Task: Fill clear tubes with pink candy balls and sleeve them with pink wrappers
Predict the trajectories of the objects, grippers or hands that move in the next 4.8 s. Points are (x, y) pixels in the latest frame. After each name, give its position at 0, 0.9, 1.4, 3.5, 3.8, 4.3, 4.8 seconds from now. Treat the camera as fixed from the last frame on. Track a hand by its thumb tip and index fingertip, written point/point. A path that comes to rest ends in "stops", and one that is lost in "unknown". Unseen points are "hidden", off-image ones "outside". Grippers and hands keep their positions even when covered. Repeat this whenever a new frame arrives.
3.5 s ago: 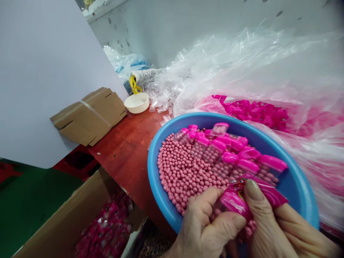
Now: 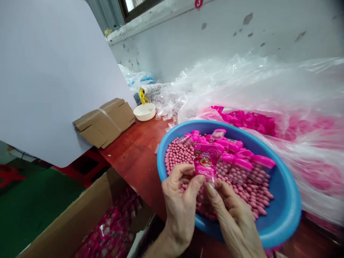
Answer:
clear candy tube with pink cap: (206, 182) (205, 188) (218, 184) (199, 185) (202, 183) (205, 184) (208, 186)
pink printed wrapper sleeve: (206, 159) (200, 161) (216, 160) (203, 158) (213, 162) (215, 161) (220, 164)
left hand: (199, 175)/(195, 170) (194, 175)/(198, 188) (207, 188)/(207, 202) (192, 167)/(197, 170) (199, 169)/(210, 177) (199, 169)/(215, 178) (206, 170)/(219, 183)
right hand: (205, 189)/(202, 185) (207, 190)/(204, 193) (217, 185)/(213, 189) unknown

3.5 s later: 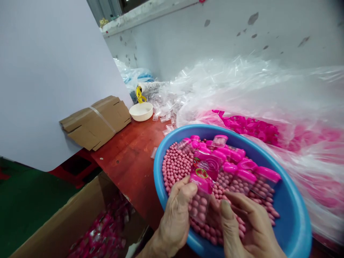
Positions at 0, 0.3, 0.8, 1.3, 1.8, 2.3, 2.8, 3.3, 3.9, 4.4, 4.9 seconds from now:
clear candy tube with pink cap: (200, 202) (204, 202) (209, 205) (212, 209) (219, 208) (223, 203) (223, 199) (221, 201) (223, 210) (225, 206) (219, 206)
pink printed wrapper sleeve: (205, 171) (217, 177) (221, 177) (227, 182) (244, 198) (251, 195) (251, 204) (246, 199) (244, 190) (245, 189) (238, 188)
left hand: (193, 181)/(198, 183) (201, 186)/(213, 193) (202, 186)/(219, 196) (211, 190)/(225, 205) (221, 201)/(231, 220) (215, 204)/(216, 210) (220, 196)/(221, 204) (219, 195)/(218, 205) (213, 193)/(214, 201) (226, 203)/(223, 190) (222, 199)/(216, 195)

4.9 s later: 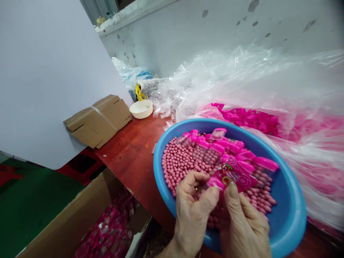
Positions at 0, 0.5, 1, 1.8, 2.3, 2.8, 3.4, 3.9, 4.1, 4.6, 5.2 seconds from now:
clear candy tube with pink cap: (215, 193) (209, 189) (216, 196) (219, 197) (216, 195) (227, 198) (225, 193) (222, 192) (225, 190) (227, 190) (222, 190)
pink printed wrapper sleeve: (233, 176) (222, 169) (236, 177) (241, 181) (240, 185) (260, 187) (259, 183) (247, 184) (248, 178) stops
left hand: (217, 187)/(212, 184) (223, 192)/(211, 180) (235, 204)/(220, 194) (234, 206)/(223, 197) (240, 209)/(216, 192) (235, 209)/(230, 201) (239, 199)/(232, 203) (223, 202)/(220, 187) (228, 197)/(227, 188) (228, 196)/(231, 190) (228, 194)/(226, 197)
right hand: (224, 184)/(211, 185) (215, 197)/(224, 189) (230, 201)/(228, 195) (236, 197)/(241, 200) (217, 190)/(216, 191) (236, 187)/(240, 198) (235, 186)/(235, 189) (213, 186)/(216, 192) (217, 189)/(217, 187) (214, 188)/(216, 183) (225, 187)/(223, 190)

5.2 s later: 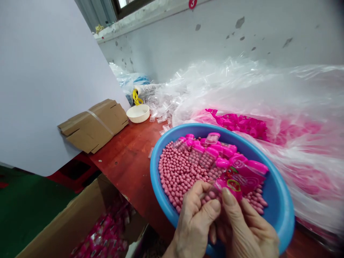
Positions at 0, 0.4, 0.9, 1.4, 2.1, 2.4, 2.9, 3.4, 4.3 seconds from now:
clear candy tube with pink cap: (216, 193) (211, 190) (218, 194) (212, 194) (210, 191) (209, 192) (206, 195) (211, 198) (208, 194)
pink printed wrapper sleeve: (239, 180) (229, 175) (238, 178) (225, 169) (201, 167) (200, 169) (194, 170) (199, 175) (200, 169)
left hand: (222, 198)/(220, 200) (214, 189)/(214, 193) (218, 194)/(218, 199) (207, 191)/(214, 188) (205, 172)/(221, 177) (207, 184)/(222, 186) (206, 174)/(216, 176) (210, 189)/(227, 187) (195, 181)/(207, 179)
right hand: (219, 191)/(217, 193) (209, 193)/(210, 188) (213, 196)/(214, 187) (210, 196)/(210, 188) (207, 197)/(201, 184) (207, 203)/(206, 188) (205, 199)/(197, 183) (208, 204)/(203, 190) (210, 197)/(204, 186)

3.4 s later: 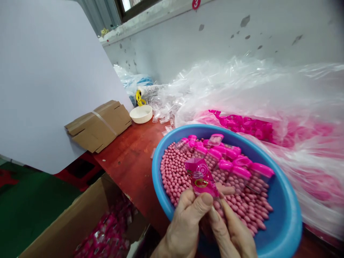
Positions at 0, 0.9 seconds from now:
left hand: (212, 191)/(229, 190) (196, 183)/(209, 181)

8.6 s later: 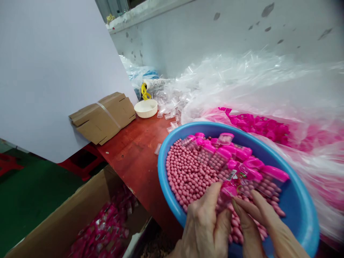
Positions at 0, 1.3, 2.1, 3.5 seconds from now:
pink printed wrapper sleeve: (233, 179) (235, 180) (235, 187) (239, 187)
left hand: (229, 210)/(217, 184) (228, 215)/(223, 184) (222, 208)/(223, 189) (220, 207)/(228, 195)

